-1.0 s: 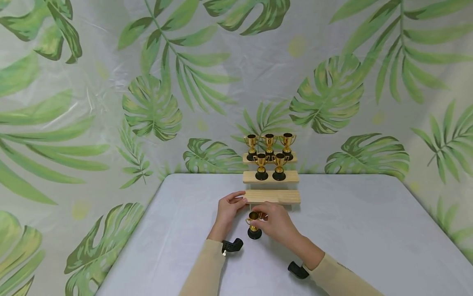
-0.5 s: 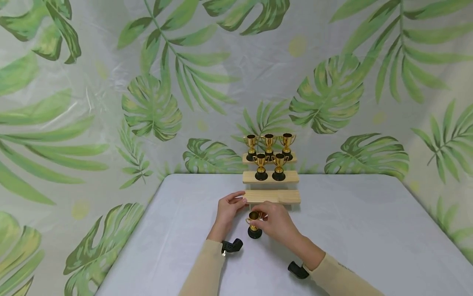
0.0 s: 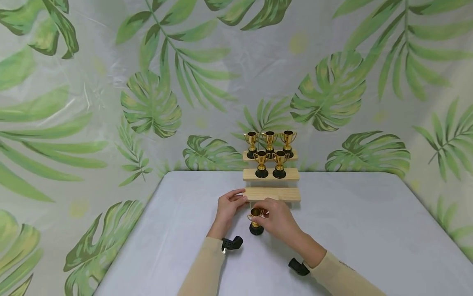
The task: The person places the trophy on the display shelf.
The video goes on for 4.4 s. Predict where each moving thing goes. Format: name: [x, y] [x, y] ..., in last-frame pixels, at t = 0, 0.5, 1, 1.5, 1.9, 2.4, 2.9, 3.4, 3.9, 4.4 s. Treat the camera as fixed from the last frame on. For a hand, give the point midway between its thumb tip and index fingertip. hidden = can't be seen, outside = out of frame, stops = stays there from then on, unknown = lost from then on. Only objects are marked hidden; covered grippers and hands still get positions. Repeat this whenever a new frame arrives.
small gold trophy with black base: [256, 222] [257, 222] [258, 219] [262, 211] [265, 204] [267, 199] [269, 194] [270, 190] [271, 186] [271, 185]
right hand: [254, 215] [255, 215] [257, 211] [261, 204] [264, 197] [266, 193] [269, 187] [270, 183] [271, 178] [271, 176]

